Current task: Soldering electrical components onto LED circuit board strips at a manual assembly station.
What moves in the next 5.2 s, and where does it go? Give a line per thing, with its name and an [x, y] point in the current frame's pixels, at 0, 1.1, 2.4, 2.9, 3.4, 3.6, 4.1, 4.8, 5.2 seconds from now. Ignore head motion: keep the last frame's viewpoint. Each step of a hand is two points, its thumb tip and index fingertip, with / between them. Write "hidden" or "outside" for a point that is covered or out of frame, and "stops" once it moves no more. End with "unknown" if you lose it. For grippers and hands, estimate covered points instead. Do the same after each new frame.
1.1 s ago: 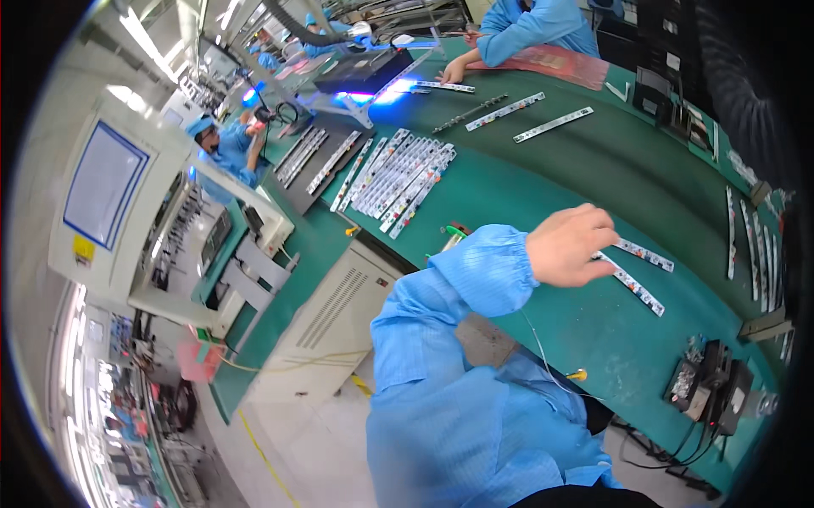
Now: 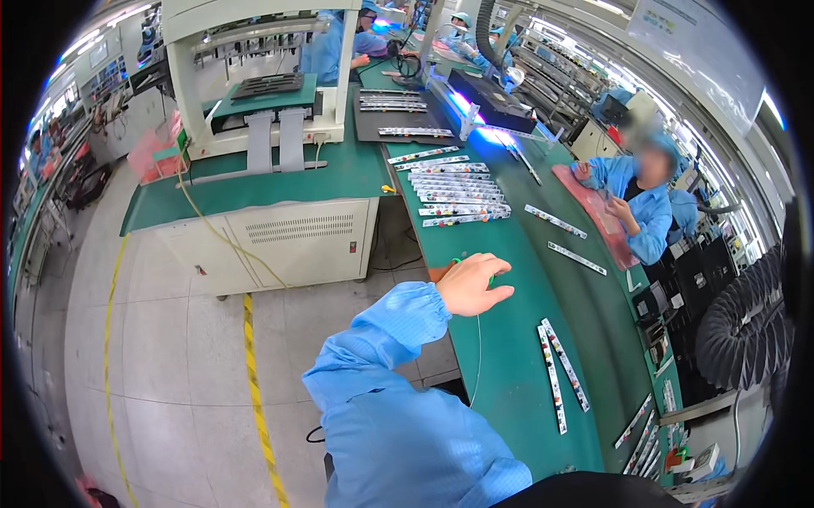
left hand: [507, 292]/[504, 271] [481, 235]/[476, 207] [287, 192]/[299, 209] [308, 190]/[309, 232] [521, 245]/[502, 263] [575, 392]/[560, 397] [508, 426]/[493, 423] [499, 402]/[484, 404] [498, 404]/[483, 405]

